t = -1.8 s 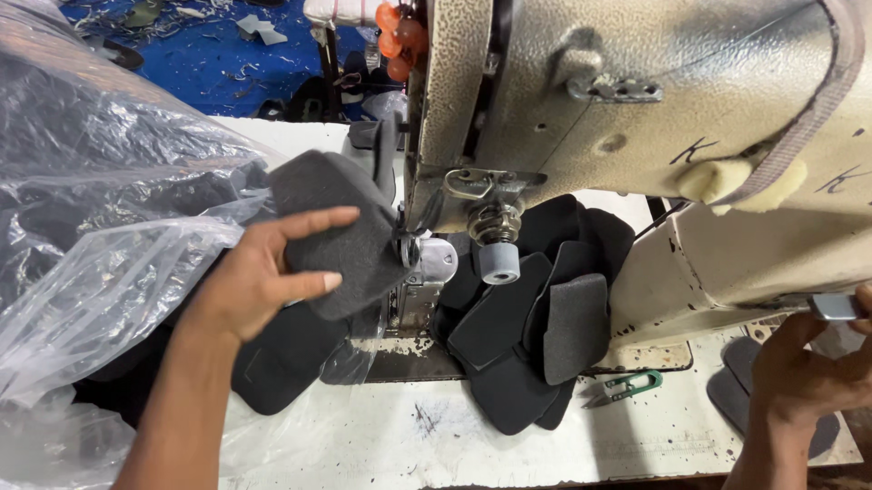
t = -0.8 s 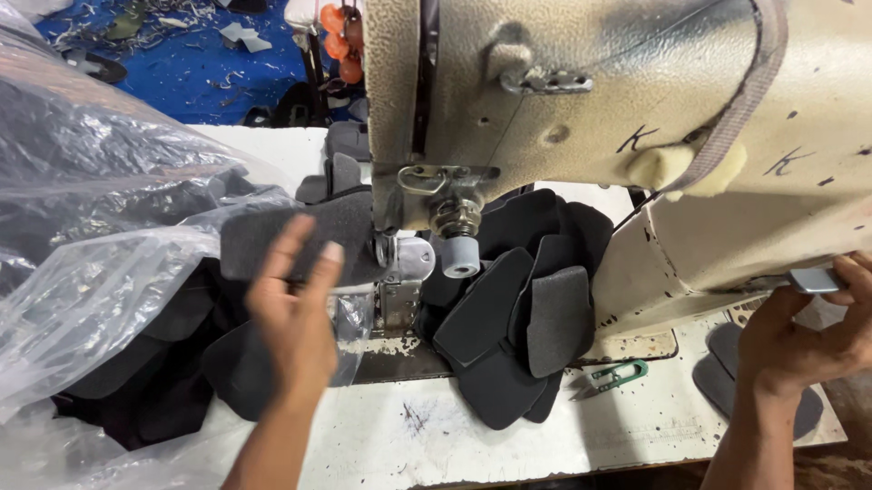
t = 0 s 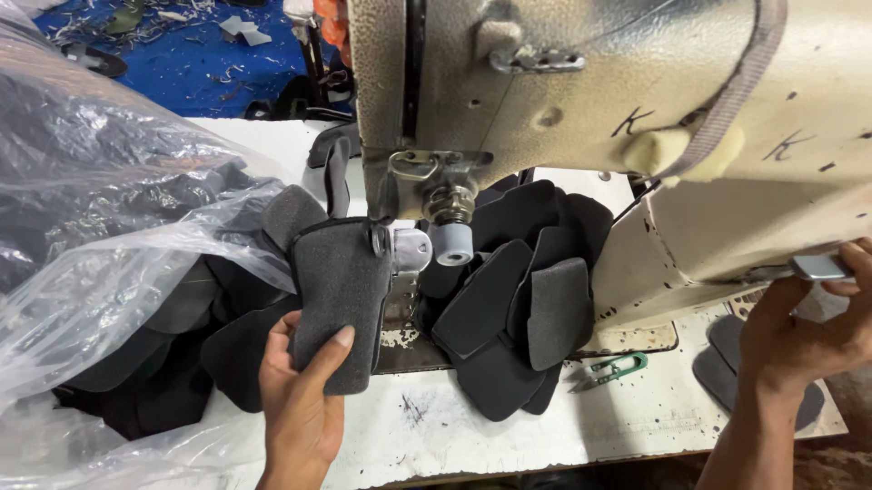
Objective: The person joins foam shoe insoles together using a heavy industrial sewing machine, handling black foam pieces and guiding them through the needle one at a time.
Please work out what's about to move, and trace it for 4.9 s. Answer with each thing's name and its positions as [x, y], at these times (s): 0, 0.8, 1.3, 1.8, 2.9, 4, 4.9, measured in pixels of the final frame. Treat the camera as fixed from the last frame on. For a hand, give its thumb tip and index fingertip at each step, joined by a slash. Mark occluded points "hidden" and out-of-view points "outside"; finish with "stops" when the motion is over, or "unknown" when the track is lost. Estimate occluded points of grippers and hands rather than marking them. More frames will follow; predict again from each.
dark grey foam pad with black backing: [341, 302] [342, 266] [364, 262] [336, 256] stops
dark grey foam pad: [559, 313] [559, 313] [559, 313] [557, 320] [453, 446] [417, 375] [404, 393]
black fabric piece: [240, 357] [240, 357] [240, 357] [283, 351] [359, 424] [386, 479] [347, 428]
left hand: [344, 334]/[316, 313] [356, 288]/[316, 267] [355, 262]/[354, 239] [299, 350]/[241, 319] [366, 423]/[359, 403] [383, 402]/[389, 380] [369, 386]/[389, 380]
right hand: [824, 293]/[832, 265] [810, 293]/[802, 276] [806, 284]/[840, 252] [560, 318]/[586, 311] [453, 426]/[438, 405] [409, 413]/[412, 339] [397, 423]/[398, 348]

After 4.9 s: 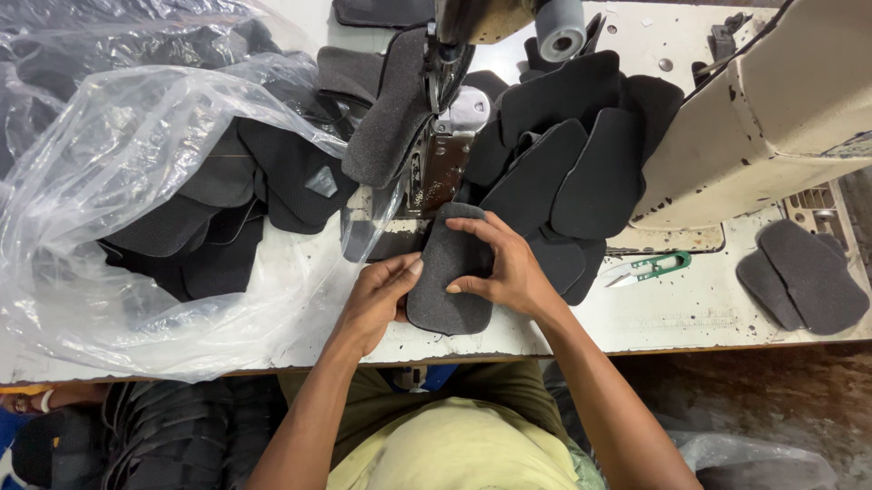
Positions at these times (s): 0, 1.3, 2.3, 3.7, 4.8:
dark grey foam pad: [452, 269] [498, 296] [418, 157] [389, 60] [352, 86]
left hand: [416, 262]/[433, 261] [459, 339]/[512, 303] [439, 203]/[414, 120] [355, 97]/[406, 33] [412, 125]/[401, 80]
right hand: [447, 295]/[449, 223] [504, 249]/[515, 240] [463, 118]/[472, 103] unknown

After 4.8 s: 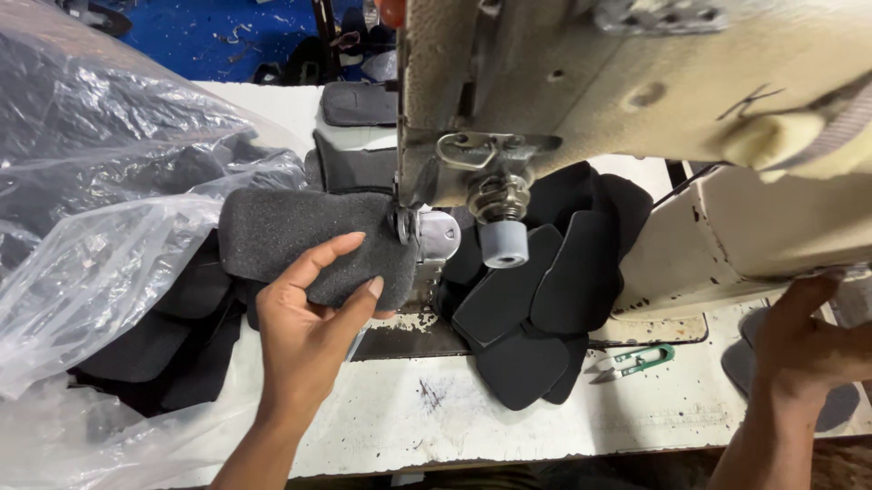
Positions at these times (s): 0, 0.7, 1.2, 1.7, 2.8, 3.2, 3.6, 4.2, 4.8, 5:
dark grey foam pad: [320, 248] [329, 259] [362, 275] [370, 250] [372, 218] stops
light grey foam pad with black back: [576, 272] [576, 272] [576, 272] [576, 272] [605, 260] [643, 313] [578, 337] [464, 348] [430, 356] [430, 356]
black fabric piece: hidden hidden hidden hidden hidden hidden hidden [407, 399] [392, 419] [401, 406]
black fabric piece with logo: [276, 289] [276, 289] [276, 289] [276, 289] [276, 289] [279, 293] [320, 360] [327, 365] stops
left hand: [380, 283]/[370, 236] [308, 296]/[280, 256] [376, 310]/[361, 280] [391, 275]/[375, 247] [298, 309]/[253, 291] [287, 325]/[239, 303] [298, 395]/[275, 355] [396, 404]/[402, 367] [390, 373]/[407, 363] [407, 403]/[407, 357]

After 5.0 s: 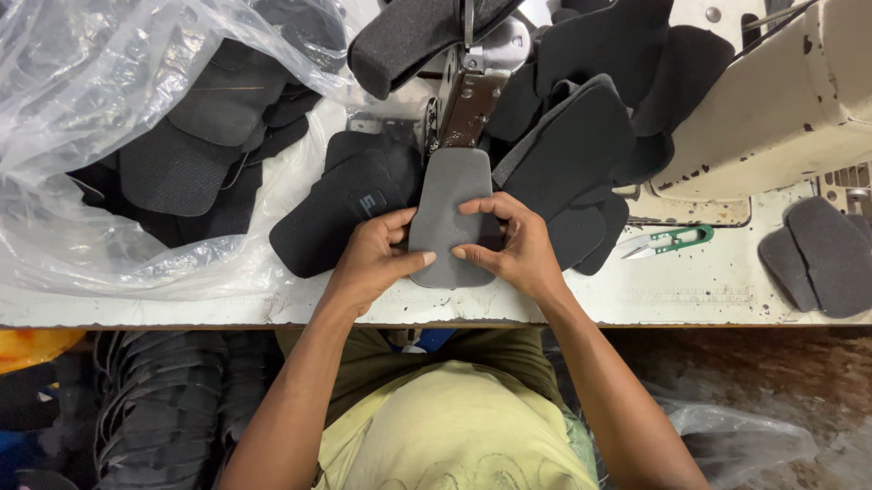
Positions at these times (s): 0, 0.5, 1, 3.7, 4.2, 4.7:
light grey foam pad with black back: [454, 218] [485, 263] [481, 284] outside outside [417, 76]
black fabric piece: [427, 254] [465, 210] hidden outside outside [367, 9]
left hand: [432, 255]/[431, 213] [451, 300]/[408, 202] [437, 323]/[502, 273] [447, 70]/[431, 16] outside [416, 122]/[413, 111]
right hand: [452, 255]/[459, 212] [501, 227]/[516, 199] [481, 242]/[495, 209] outside outside unknown

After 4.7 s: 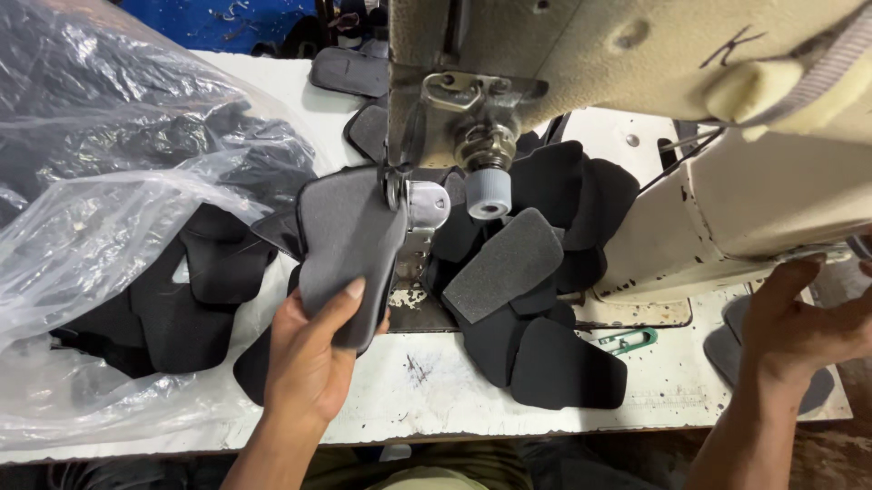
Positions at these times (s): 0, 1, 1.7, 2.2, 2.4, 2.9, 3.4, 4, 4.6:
light grey foam pad with black back: [349, 256] [339, 184] [353, 196] stops
black fabric piece: [302, 218] [330, 86] [346, 139] [346, 139] [346, 139] hidden hidden hidden hidden
black fabric piece with logo: [256, 367] [256, 367] [298, 365] [292, 439] outside [359, 379] [361, 445] [357, 438] [367, 392]
dark grey foam pad with black back: [565, 366] [565, 366] [543, 372] [497, 358] [424, 360] [451, 391] [394, 342] [394, 346] [426, 396]
left hand: [354, 287]/[355, 271] [310, 155]/[325, 169] [321, 369]/[273, 318] [324, 388]/[322, 354] [380, 448]/[404, 392] [385, 396]/[384, 372] [360, 383]/[377, 366] [375, 386]/[380, 351] [399, 440]/[353, 349]

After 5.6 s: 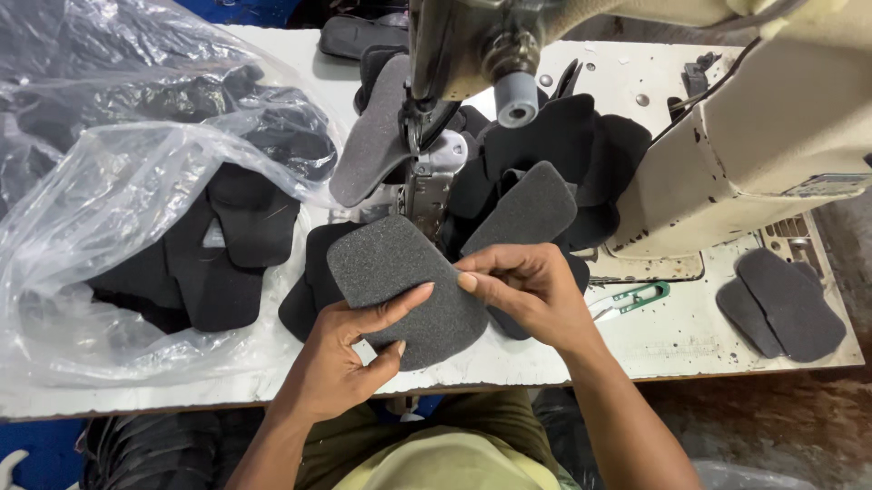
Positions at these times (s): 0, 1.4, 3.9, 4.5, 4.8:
black fabric piece with logo: hidden hidden hidden [314, 136] [311, 114]
dark grey foam pad with black back: [406, 291] [361, 145] [329, 179] [362, 193] [361, 166]
left hand: [401, 348]/[428, 291] [324, 185]/[378, 128] [309, 212]/[298, 179] [370, 226]/[358, 204] [383, 194]/[366, 172]
right hand: [465, 283]/[453, 274] [826, 204]/[842, 208] [833, 184]/[849, 177] [838, 198]/[836, 197] [823, 190]/[850, 152]

